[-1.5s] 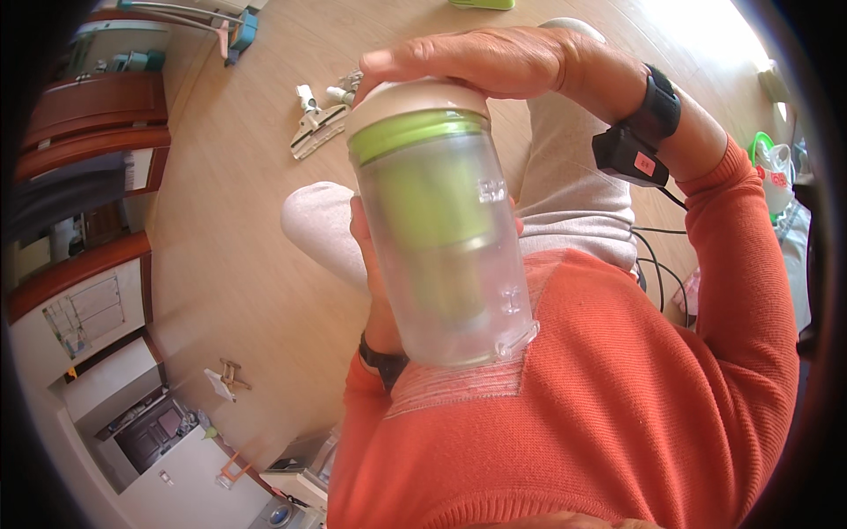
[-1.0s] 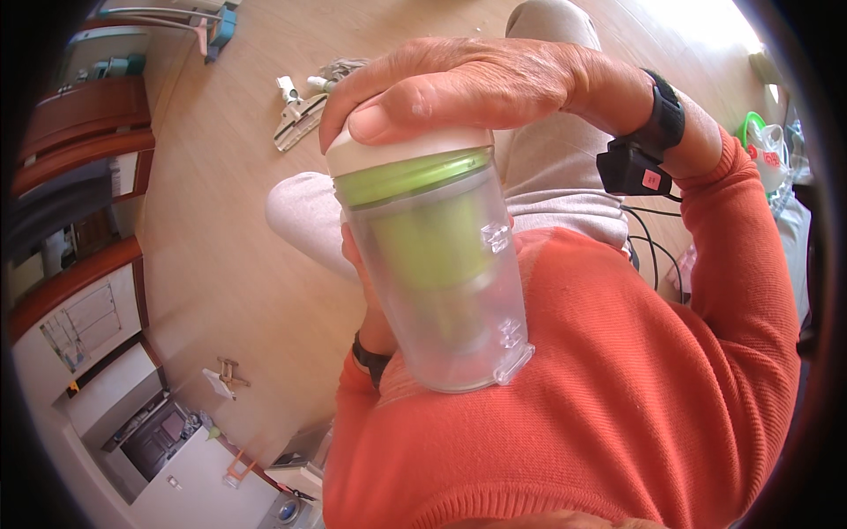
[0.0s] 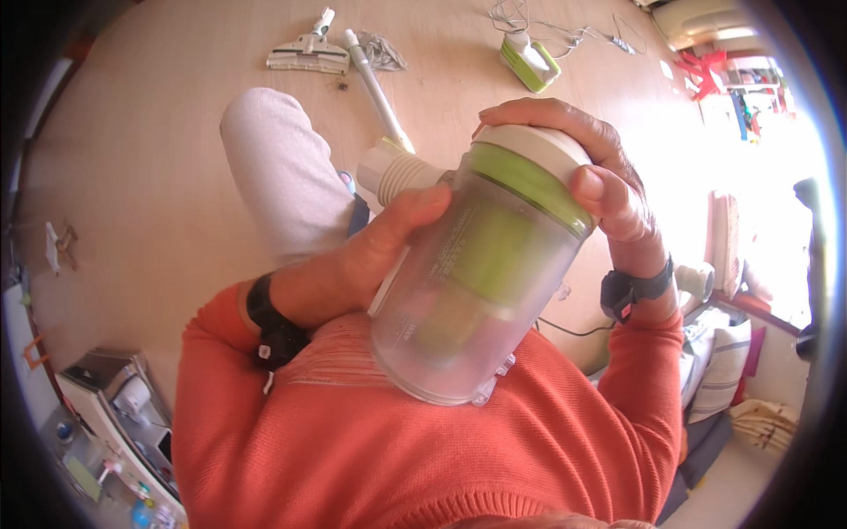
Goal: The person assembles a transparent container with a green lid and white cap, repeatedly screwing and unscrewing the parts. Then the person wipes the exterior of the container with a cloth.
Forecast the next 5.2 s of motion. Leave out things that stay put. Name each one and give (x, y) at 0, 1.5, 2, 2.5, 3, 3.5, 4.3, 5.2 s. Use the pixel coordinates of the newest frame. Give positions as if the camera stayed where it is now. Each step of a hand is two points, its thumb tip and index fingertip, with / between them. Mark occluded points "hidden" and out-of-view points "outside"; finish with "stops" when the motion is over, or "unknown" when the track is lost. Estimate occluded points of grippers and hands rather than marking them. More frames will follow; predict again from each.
transparent dust container with green insert: (479, 278) (451, 292) (457, 290) (467, 220) (513, 256) (524, 248) (525, 213) (399, 138)
white domed cap: (532, 148) (506, 169) (506, 161) (519, 151) (563, 238) (573, 259) (586, 169) (449, 25)
left hand: (442, 176)/(513, 197) (381, 177)/(471, 205) (402, 177)/(482, 202) (480, 202)/(484, 166) (502, 284)/(536, 206) (514, 289)/(547, 218) (532, 176)/(537, 181) (382, 86)/(456, 119)
right hand: (581, 183)/(488, 120) (535, 196)/(453, 144) (530, 167)/(446, 146) (521, 108)/(490, 109) (579, 229)/(555, 196) (580, 254)/(555, 225) (639, 156)/(575, 119) (507, 31)/(419, 17)

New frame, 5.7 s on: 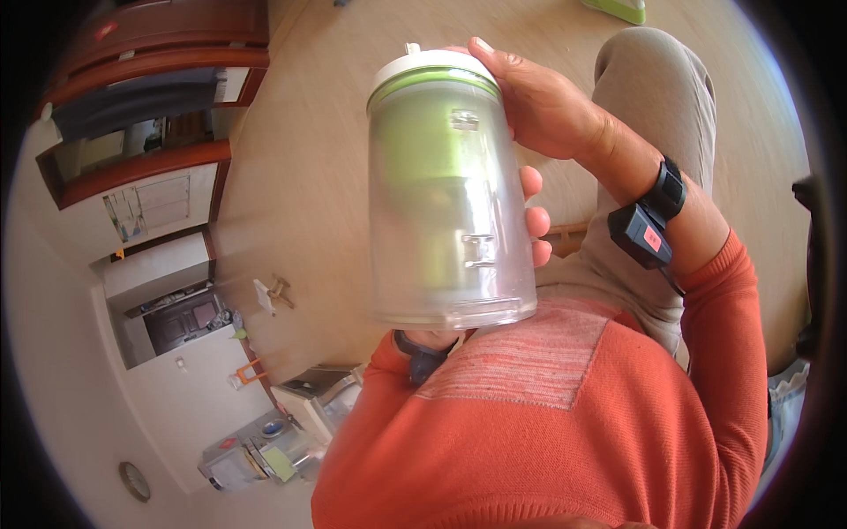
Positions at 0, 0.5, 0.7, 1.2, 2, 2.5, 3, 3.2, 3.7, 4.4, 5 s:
transparent dust container with green insert: (450, 201) (488, 224) (484, 243) (506, 273) (527, 283) (517, 275) (524, 281) (531, 279) (507, 274) (510, 276) (489, 274)
white domed cap: (431, 63) (492, 131) (505, 163) (550, 255) (570, 268) (556, 256) (573, 263) (579, 264) (549, 245) (542, 240) (525, 241)
left hand: (408, 177)/(501, 145) (503, 233)/(481, 161) (505, 262)/(466, 171) (516, 303)/(511, 227) (528, 298)/(535, 232) (519, 298)/(520, 225) (516, 311)/(520, 237) (522, 312)/(527, 240) (518, 320)/(514, 226) (508, 310)/(526, 221) (494, 310)/(509, 222)
right hand: (472, 42)/(425, 87) (484, 93)/(462, 126) (488, 144)/(466, 156) (547, 308)/(512, 214) (553, 217)/(520, 224) (538, 277)/(538, 194) (569, 331)/(548, 226) (576, 334)/(555, 227) (535, 316)/(535, 185) (524, 292)/(534, 189) (504, 289)/(521, 191)

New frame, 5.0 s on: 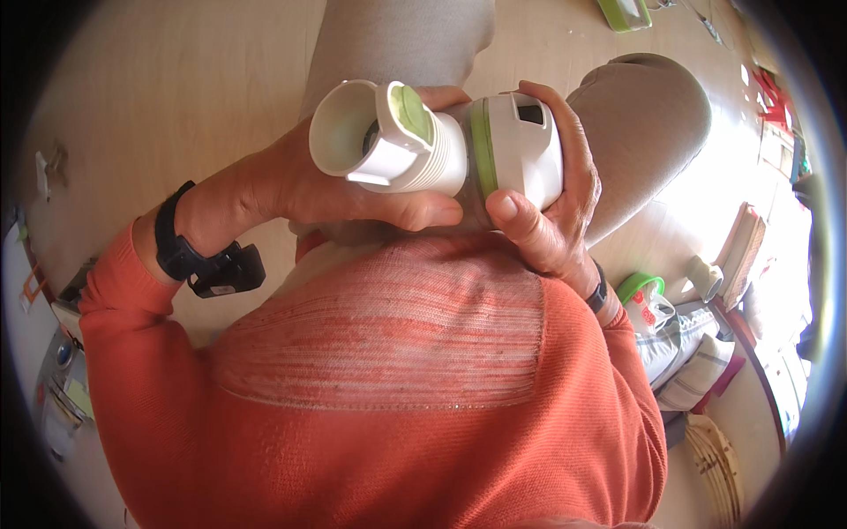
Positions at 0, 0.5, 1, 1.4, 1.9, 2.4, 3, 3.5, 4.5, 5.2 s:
transparent dust container with green insert: (430, 165) (432, 173) (404, 154) (468, 93) (525, 58) (524, 49) outside outside outside (544, 38)
white domed cap: (525, 149) (522, 143) (530, 146) outside outside outside hidden hidden hidden (644, 21)
left hand: (436, 226)/(473, 107) (428, 222)/(471, 111) (402, 166)/(465, 67) outside outside outside outside outside outside (567, 110)/outside
right hand: (481, 204)/(526, 85) (486, 209)/(523, 78) (678, 208)/(543, 46) (490, 235)/(512, 54) (511, 176)/(511, 57) (493, 130)/(548, 31) (513, 125)/(561, 17) (504, 112)/(556, 22) (527, 125)/(552, 21) (573, 172)/(696, 44)

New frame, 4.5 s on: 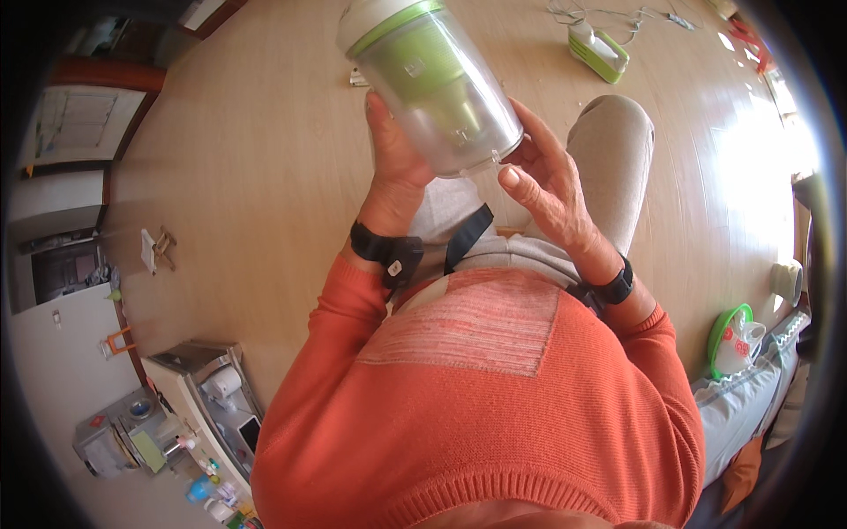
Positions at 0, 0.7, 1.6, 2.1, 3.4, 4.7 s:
transparent dust container with green insert: (434, 87) (483, 119) (491, 142) (483, 153) (525, 233) (495, 227)
white domed cap: (380, 13) (528, 71) (564, 112) (559, 139) (588, 238) (548, 243)
left hand: (361, 95)/(428, 60) (520, 153)/(461, 61) (476, 119)/(473, 76) (490, 132)/(475, 82) (537, 256)/(548, 184) (501, 279)/(516, 193)
right hand: (499, 172)/(506, 104) (509, 177)/(578, 53) (540, 169)/(577, 77) (519, 195)/(560, 89) (554, 250)/(592, 207) (508, 291)/(550, 194)

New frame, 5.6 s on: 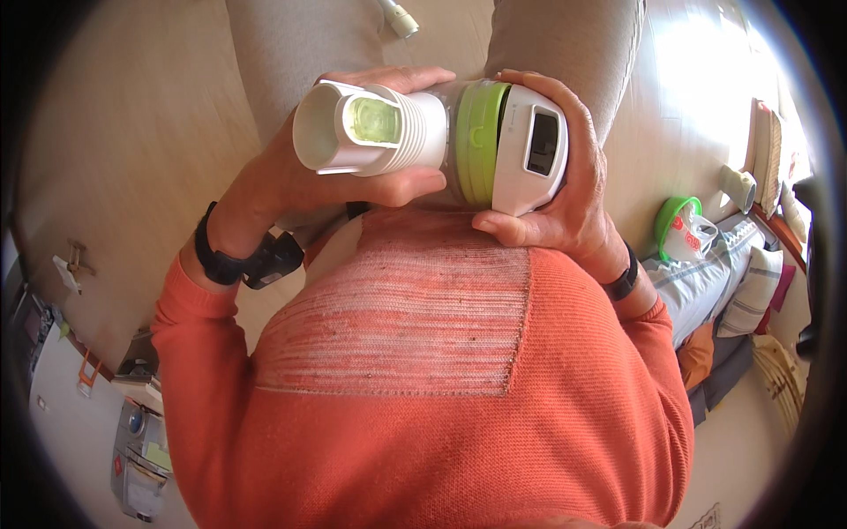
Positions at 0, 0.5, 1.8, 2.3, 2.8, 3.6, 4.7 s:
transparent dust container with green insert: (423, 145) (420, 152) (376, 144) (407, 149) (444, 189) (457, 177) (432, 169)
white domed cap: (532, 148) (521, 152) (473, 124) outside (464, 23) (448, 27) (425, 26)
left hand: (409, 181)/(448, 82) (432, 194)/(446, 93) (399, 159)/(425, 80) outside (374, 72)/(503, 103) (467, 88)/outside (412, 34)/(429, 7)
right hand: (473, 226)/(522, 77) (470, 231)/(509, 79) (435, 207)/(441, 30) unknown

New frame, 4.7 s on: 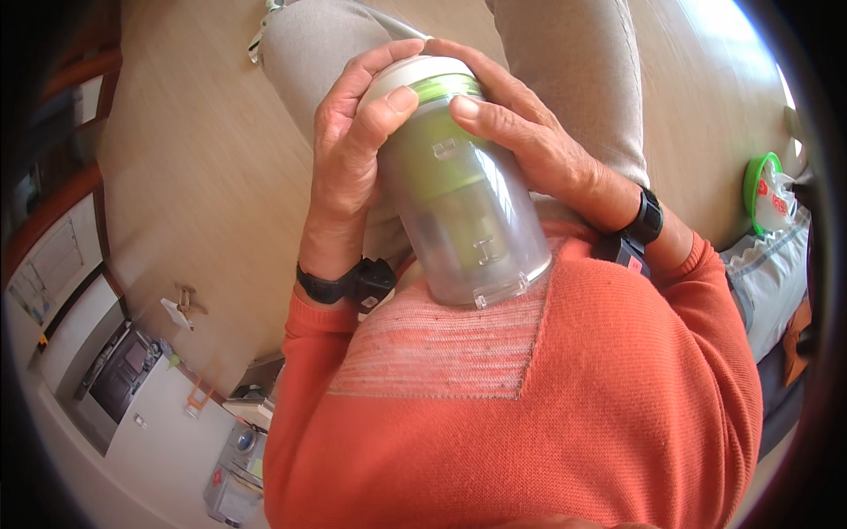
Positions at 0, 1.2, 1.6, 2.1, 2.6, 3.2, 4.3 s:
transparent dust container with green insert: (466, 196) (449, 188) (444, 193) (453, 140) (517, 182) (523, 180) (524, 154)
white domed cap: (417, 74) (410, 71) (404, 75) (365, 51) (387, 143) (412, 180) (420, 167)
left hand: (402, 90)/(418, 52) (378, 64)/(432, 59) (372, 69)/(427, 59) (331, 60)/(391, 47) (387, 165)/(405, 87) (457, 225)/(436, 113) (466, 224)/(436, 109)
right hand: (452, 106)/(432, 46) (429, 111)/(418, 79) (434, 141)/(423, 96) (516, 266)/(480, 73) (582, 313)/(620, 68) (594, 241)/(610, 92) (598, 179)/(592, 93)

